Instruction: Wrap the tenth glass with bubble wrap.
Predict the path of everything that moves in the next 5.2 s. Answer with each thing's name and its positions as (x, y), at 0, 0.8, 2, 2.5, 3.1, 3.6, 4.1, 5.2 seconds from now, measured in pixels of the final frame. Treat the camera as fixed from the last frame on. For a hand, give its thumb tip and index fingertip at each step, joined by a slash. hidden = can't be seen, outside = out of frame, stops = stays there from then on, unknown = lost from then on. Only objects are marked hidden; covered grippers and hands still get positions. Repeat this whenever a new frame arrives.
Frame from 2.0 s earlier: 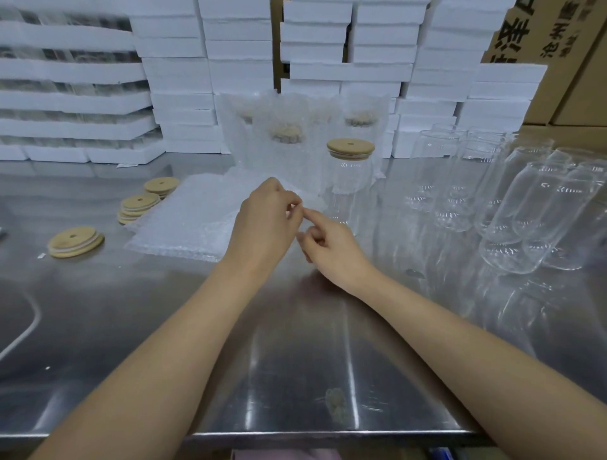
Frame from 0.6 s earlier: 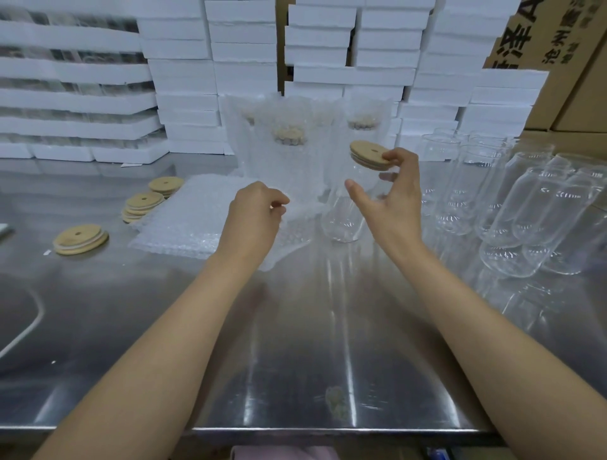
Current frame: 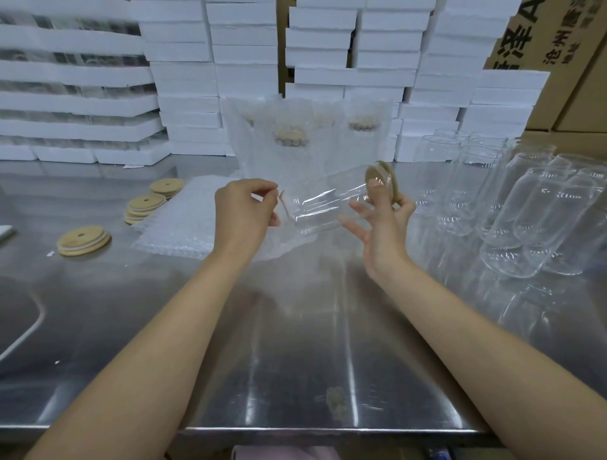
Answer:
clear glass with wooden lid: (337, 197) (329, 204) (314, 205) (306, 190) (303, 207) (311, 208) stops
bubble wrap pouch: (261, 216) (267, 207) (293, 208) (298, 190) (303, 212) (311, 204) (313, 201) (315, 202)
left hand: (274, 191)/(281, 193) (297, 230)/(324, 170) (315, 232)/(319, 163) (334, 209)/(271, 134) (272, 167)/(299, 175) (292, 170)/(300, 160) (273, 156)/(277, 148) (291, 187)/(281, 195)
right hand: (368, 182)/(383, 194) (360, 186)/(363, 183) (332, 195)/(348, 200) (344, 181)/(353, 173) (317, 208)/(304, 200) (328, 221)/(321, 198) (354, 179)/(354, 178) (355, 181)/(349, 184)

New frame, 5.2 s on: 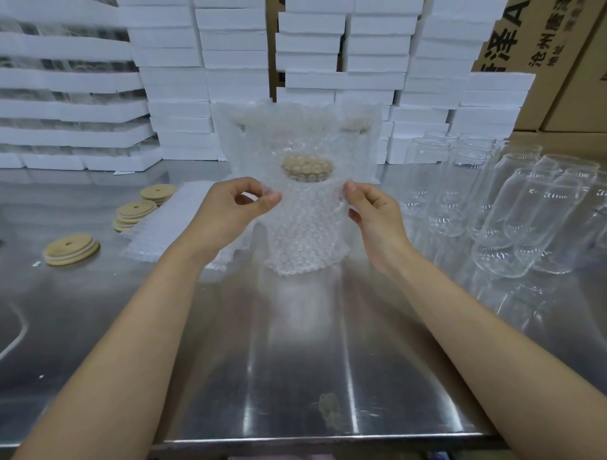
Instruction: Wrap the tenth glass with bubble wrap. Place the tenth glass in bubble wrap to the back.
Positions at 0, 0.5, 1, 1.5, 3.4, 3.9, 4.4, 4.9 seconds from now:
clear glass with wooden lid: (306, 213) (306, 213) (305, 212) (336, 180) (338, 169) stops
bubble wrap pouch: (306, 206) (306, 206) (306, 206) (340, 168) (341, 161) stops
clear glass: (524, 224) (524, 224) (524, 224) (524, 224) (524, 224) (530, 226) (379, 176) (313, 200)
left hand: (281, 191)/(272, 200) (276, 192)/(265, 197) (314, 237)/(289, 179) (366, 192)/(321, 174) (528, 237)/(483, 187) (549, 253)/(488, 204) (422, 201)/(380, 174) (308, 206)/(307, 200)
right hand: (345, 185)/(340, 187) (344, 183)/(341, 195) (321, 202)/(325, 186) (375, 202)/(377, 191) unknown

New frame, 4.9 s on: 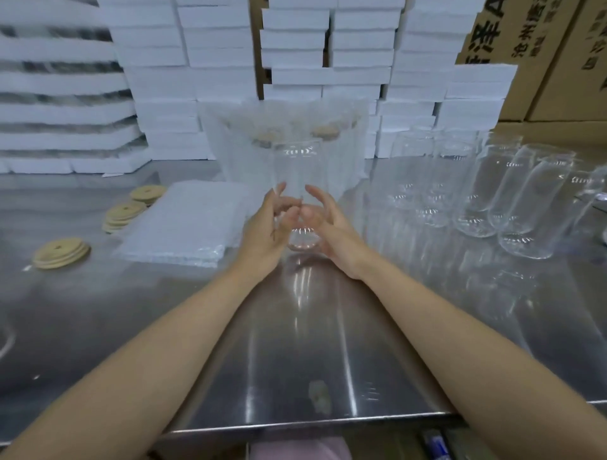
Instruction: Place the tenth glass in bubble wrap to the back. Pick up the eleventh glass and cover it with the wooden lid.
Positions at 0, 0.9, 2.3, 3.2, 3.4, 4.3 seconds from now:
clear glass: (301, 195) (304, 209) (303, 206) (291, 207) (295, 208) (312, 205)
round wooden lid: (61, 253) (61, 253) (244, 187) (289, 157) (295, 160) (311, 158)
left hand: (295, 202)/(295, 196) (192, 192)/(195, 195) (210, 173)/(247, 179) (297, 163)/(290, 148) (303, 173)/(309, 155) (203, 217)/(194, 211)
right hand: (300, 210)/(302, 190) (283, 225)/(306, 198) (282, 226)/(315, 185) (272, 224)/(313, 167) (277, 224)/(316, 169) (293, 220)/(334, 165)

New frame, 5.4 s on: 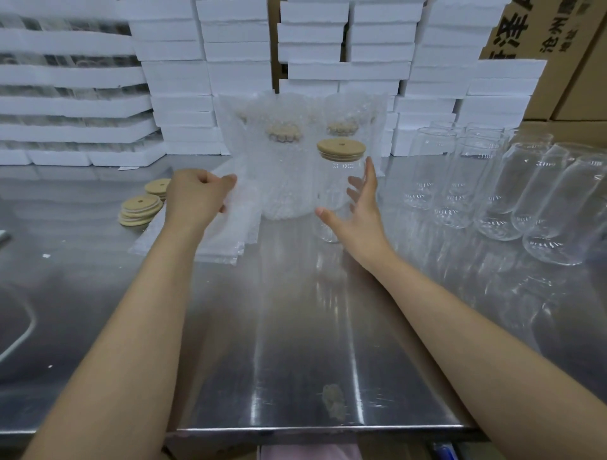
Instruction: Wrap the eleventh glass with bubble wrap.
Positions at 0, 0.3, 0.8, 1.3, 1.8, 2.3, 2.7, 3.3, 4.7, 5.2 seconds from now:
clear glass: (338, 195) (342, 194) (342, 194) (342, 194) (342, 194) (342, 194) (347, 196) (370, 188) (329, 202) (327, 201)
round wooden lid: (341, 149) (348, 147) (348, 147) (348, 147) (348, 147) (348, 147) (362, 151) (421, 157) (379, 195) (375, 193)
bubble wrap pouch: (211, 209) (257, 212) (286, 196) (277, 166) (279, 178) (271, 204) (271, 210) (278, 211) (286, 209) (291, 204)
left hand: (232, 174)/(222, 193) (261, 169)/(260, 186) (231, 166)/(230, 170) (211, 172)/(213, 176) (299, 221)/(287, 223) (303, 232)/(289, 242) (292, 236)/(293, 238) (317, 252)/(310, 256) (330, 218)/(361, 185) (301, 231)/(306, 164)
right hand: (317, 209)/(367, 162) (324, 185)/(322, 174) (314, 185)/(333, 193) (365, 159)/(350, 160) (322, 207)/(321, 226) (355, 179)/(354, 155) (327, 183)/(371, 151) (393, 153)/(427, 167) (352, 176)/(360, 200) (343, 176)/(369, 196)

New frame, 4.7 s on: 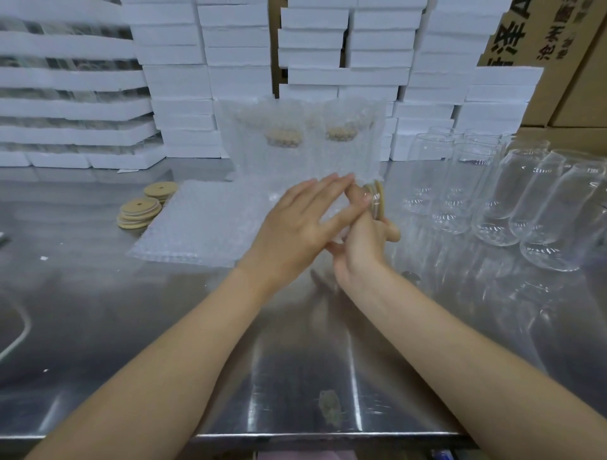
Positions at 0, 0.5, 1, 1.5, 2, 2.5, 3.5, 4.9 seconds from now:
clear glass: (327, 207) (325, 205) (302, 215) (288, 221) (297, 208) (311, 215) (318, 215) (319, 210)
round wooden lid: (377, 200) (373, 198) (349, 206) (322, 180) (292, 151) (298, 170) (321, 164) (320, 163)
bubble wrap pouch: (285, 213) (290, 208) (280, 220) (269, 231) (297, 210) (314, 208) (321, 200) (322, 198)
left hand: (328, 223)/(359, 190) (299, 235)/(304, 169) (304, 244)/(323, 172) (308, 239)/(326, 172) (294, 158)/(264, 145) (324, 187)/(315, 165) (297, 267)/(301, 240) (333, 247)/(310, 195)
right hand: (351, 181)/(358, 205) (342, 181)/(367, 201) (326, 188)/(331, 193) (325, 196)/(301, 205) (307, 181)/(299, 175) (337, 186)/(337, 167) (338, 229)/(334, 235) (345, 238)/(348, 244)

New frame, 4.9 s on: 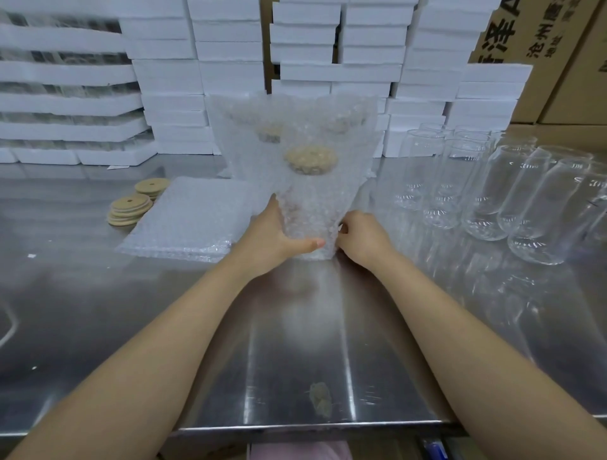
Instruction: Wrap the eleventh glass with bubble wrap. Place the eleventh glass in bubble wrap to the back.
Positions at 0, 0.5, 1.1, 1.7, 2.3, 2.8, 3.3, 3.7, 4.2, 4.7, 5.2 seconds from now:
clear glass: (310, 206) (306, 208) (304, 207) (405, 174) (370, 167) stops
round wooden lid: (311, 158) (304, 158) (299, 159) (412, 134) (374, 130) stops
bubble wrap pouch: (313, 193) (305, 196) (304, 195) (407, 163) (371, 157) stops
left hand: (324, 243)/(302, 190) (259, 187)/(291, 187) (262, 180)/(303, 187) (313, 216)/(314, 212) (325, 219)/(330, 222) (324, 220)/(331, 229) (327, 223)/(331, 233) (328, 227)/(332, 235) (307, 240)/(323, 245) (312, 238)/(324, 244) (315, 239)/(326, 243)
right hand: (337, 233)/(340, 240) (344, 186)/(315, 188) (295, 235)/(306, 190) (373, 176)/(425, 157) (350, 165)/(401, 140) (363, 161)/(401, 140) (349, 173)/(347, 143) (341, 180)/(332, 159) (313, 218)/(314, 241) (427, 180)/(472, 168) (421, 186)/(489, 169)

